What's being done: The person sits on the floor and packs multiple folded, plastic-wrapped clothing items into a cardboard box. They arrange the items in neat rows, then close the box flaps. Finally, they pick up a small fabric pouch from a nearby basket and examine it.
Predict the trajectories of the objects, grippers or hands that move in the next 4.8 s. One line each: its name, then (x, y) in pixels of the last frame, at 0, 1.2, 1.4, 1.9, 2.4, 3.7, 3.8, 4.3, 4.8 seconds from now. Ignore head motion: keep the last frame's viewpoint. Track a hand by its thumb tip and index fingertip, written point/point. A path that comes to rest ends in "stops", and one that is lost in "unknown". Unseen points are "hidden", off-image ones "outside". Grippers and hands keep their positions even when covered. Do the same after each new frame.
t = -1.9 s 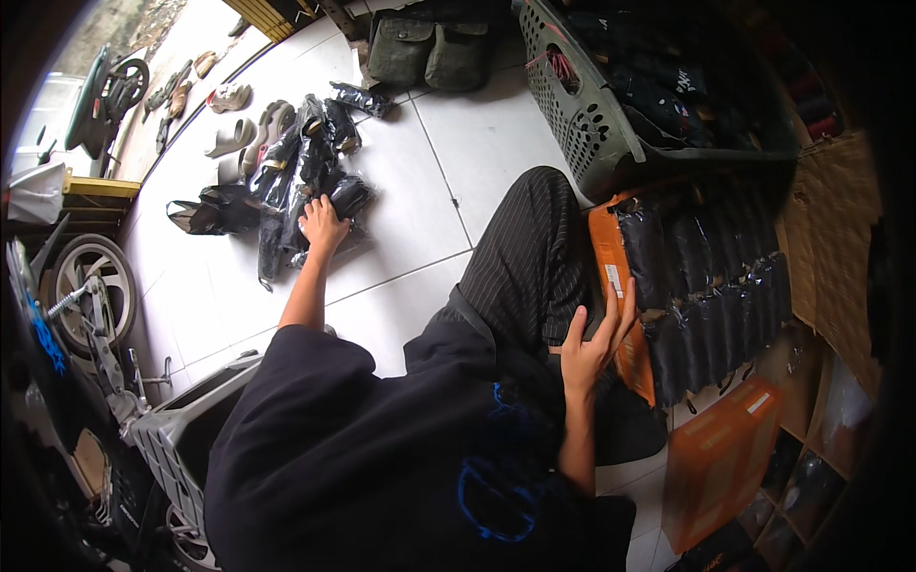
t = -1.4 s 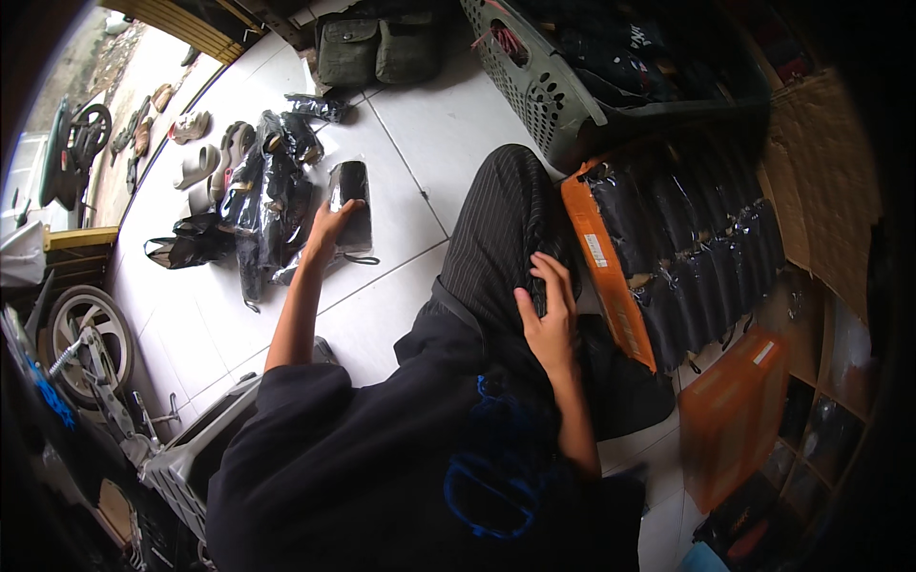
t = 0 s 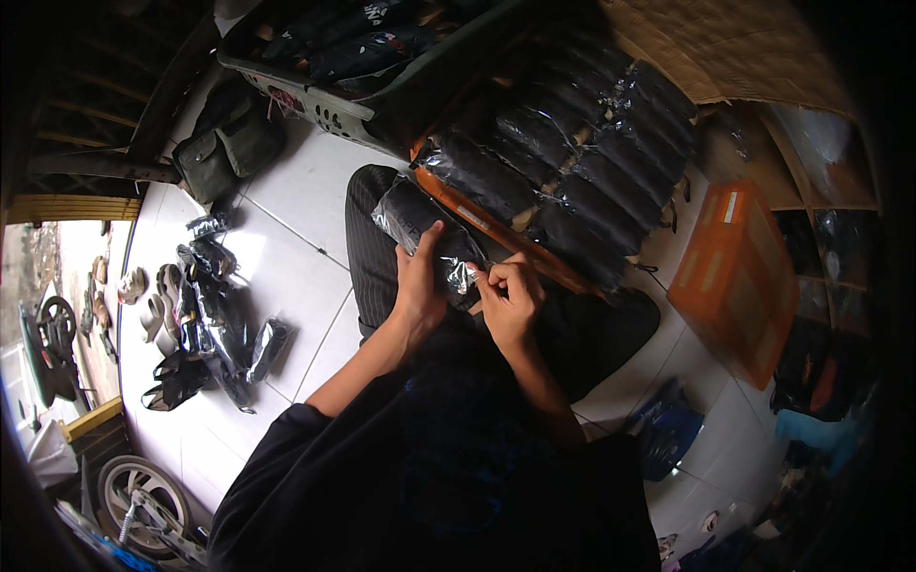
black folded umbrella in plastic wrap: (426, 237) (521, 152) (520, 152) stops
black folded umbrella in plastic wrap: (209, 225) (209, 225) (209, 225) (209, 225) (209, 225) (250, 236) (282, 249) (333, 250) (373, 253)
left hand: (439, 225)/(429, 228) (472, 174)/(470, 147) (468, 178)/(466, 147) (515, 197)/(525, 138) (513, 178)/(522, 136) (282, 252)/(276, 243) (311, 279)/(300, 263) (339, 275)/(321, 256) (366, 277)/(344, 201)
right hand: (470, 266)/(494, 279) (558, 160)/(559, 156) (566, 157)/(567, 156) (544, 162)/(548, 158) (520, 177)/(549, 138) (422, 250)/(416, 226) (408, 260)/(401, 236) (406, 285)/(397, 264) (427, 243)/(424, 232)

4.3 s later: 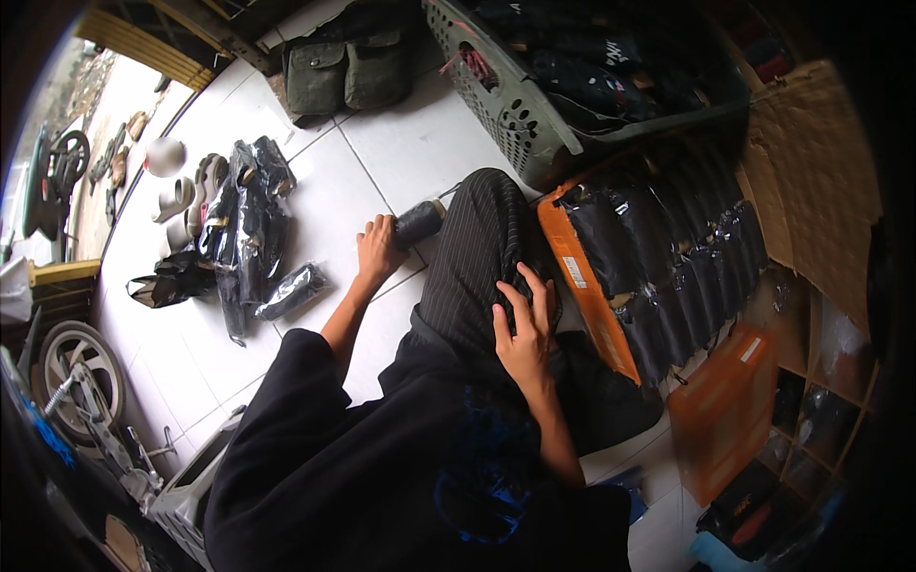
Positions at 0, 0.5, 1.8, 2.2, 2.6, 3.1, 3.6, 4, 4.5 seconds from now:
black folded umbrella in plastic wrap: (414, 226) (521, 281) (670, 221) stops
black folded umbrella in plastic wrap: (293, 292) (293, 292) (293, 292) (293, 292) (293, 292) (293, 292) (299, 287) (331, 270) (522, 251)
left hand: (401, 251)/(393, 224) (481, 290)/(501, 207) (640, 194)/(655, 171) (652, 229)/(669, 192) (631, 231)/(647, 196) (560, 241)/(583, 211) (317, 312)/(292, 276) (338, 282)/(330, 261) (498, 227)/(538, 223)
right hand: (498, 307)/(501, 285) (549, 285)/(545, 271) (672, 242)/(680, 243) (648, 239)/(676, 229) (618, 253)/(663, 243) (635, 297)/(673, 293) (541, 278)/(565, 243) (506, 305)/(518, 275) (539, 311)/(541, 296)

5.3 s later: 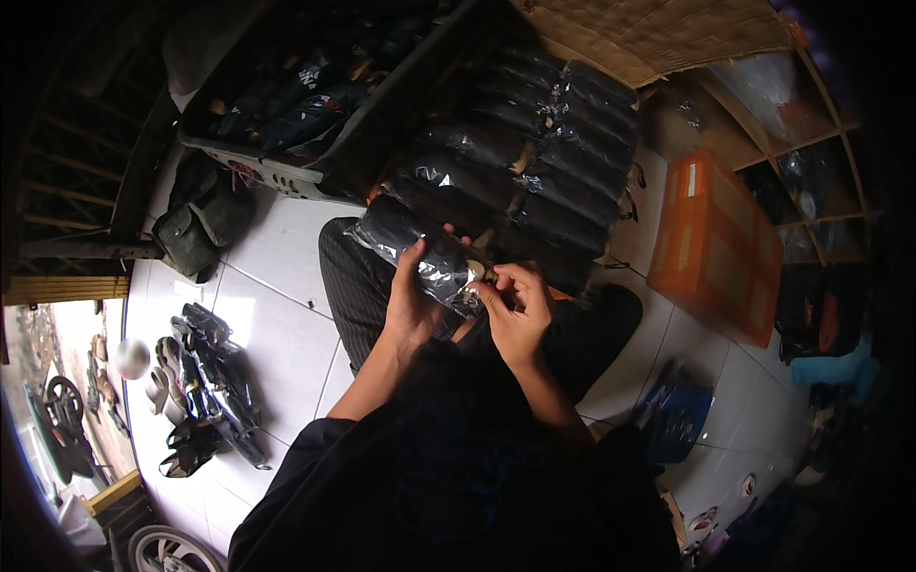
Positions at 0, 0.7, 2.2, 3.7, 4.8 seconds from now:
black folded umbrella in plastic wrap: (419, 252) (476, 122) (502, 116) stops
black folded umbrella in plastic wrap: hidden hidden hidden (268, 342) (370, 264)
left hand: (416, 240)/(449, 228) (451, 109)/(426, 99) (495, 133)/(486, 99) (275, 348)/(284, 339) (384, 277)/(386, 253)
right hand: (474, 285)/(494, 261) (554, 143)/(551, 143) (500, 152)/(528, 118) (349, 348)/(338, 330) (420, 303)/(420, 293)

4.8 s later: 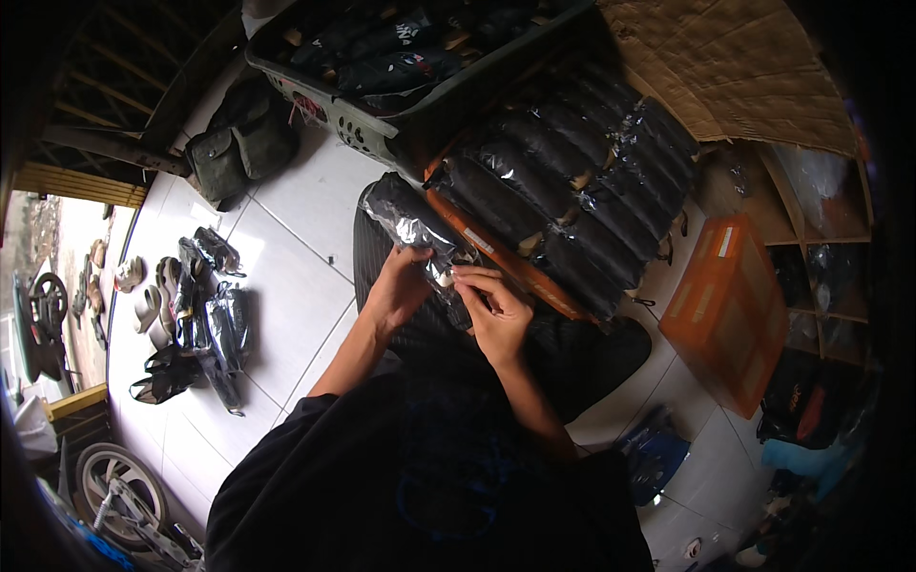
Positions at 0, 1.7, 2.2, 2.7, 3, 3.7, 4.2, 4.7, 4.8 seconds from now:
black folded umbrella in plastic wrap: (418, 235) (586, 122) (588, 110) (596, 108) stops
black folded umbrella in plastic wrap: (236, 317) (236, 317) hidden hidden hidden hidden (226, 315) (252, 312) (265, 307)
left hand: (427, 251)/(433, 228) (545, 101)/(528, 85) (554, 103)/(539, 85) (573, 131)/(577, 103) (571, 133)/(574, 106) (546, 149)/(555, 119) (265, 316)/(234, 311) (287, 310)/(261, 302) (298, 306)/(272, 301)
right hand: (458, 287)/(462, 277) (602, 163)/(606, 151) (601, 137)/(613, 120) (575, 139)/(601, 118) (576, 140)/(612, 131) (570, 142)/(599, 125) (502, 147)/(515, 118) (438, 218)/(441, 188) (426, 242)/(427, 212)

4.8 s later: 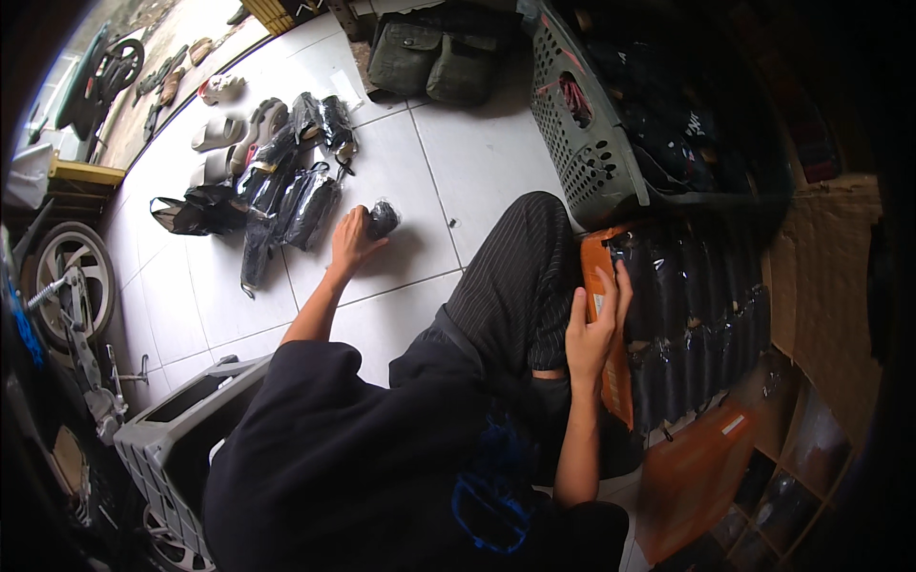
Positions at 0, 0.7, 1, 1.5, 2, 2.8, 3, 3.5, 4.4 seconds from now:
black folded umbrella in plastic wrap: (372, 225) (580, 271) (608, 301) (693, 332) (700, 342) (691, 339) (687, 352) (697, 352) (754, 268)
left hand: (384, 236)/(363, 215) (543, 244)/(536, 237) (574, 266)/(577, 255) (646, 312)/(640, 283) (639, 284)/(639, 277) (647, 309)/(646, 282) (653, 325)/(654, 298) (673, 352)/(678, 313) (738, 232)/(732, 204)
right hand: (581, 290)/(599, 268) (525, 321)/(522, 311) (564, 339)/(562, 328) (621, 353)/(637, 354) (621, 365)/(633, 364) (612, 368)/(625, 367) (611, 364)/(630, 361) (628, 376)/(646, 363) (750, 284)/(753, 291)

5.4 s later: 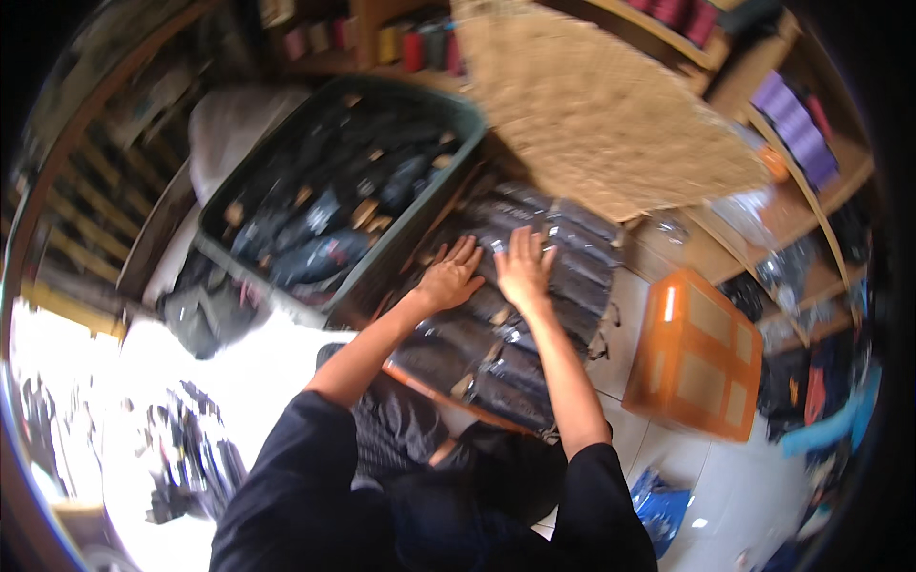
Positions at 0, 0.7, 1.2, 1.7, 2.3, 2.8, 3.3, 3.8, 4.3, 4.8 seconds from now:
black folded umbrella in plastic wrap: hidden (227, 459) (295, 437) (424, 375) (483, 344) (524, 198) (514, 206) (515, 209) (515, 209) hidden
left hand: (479, 279)/(480, 248) (252, 462)/(224, 460) (291, 446)/(291, 421) (410, 416)/(415, 370) (448, 326)/(450, 317) (509, 184)/(491, 177) (500, 197)/(485, 183) (520, 220)/(516, 194) (423, 341)/(430, 321) (230, 471)/(200, 473)
right hand: (499, 251)/(520, 228) (392, 368)/(391, 332) (359, 428)/(357, 390) (460, 390)/(445, 372) (534, 354)/(531, 334) (547, 208)/(574, 203) (518, 213)/(544, 199) unknown

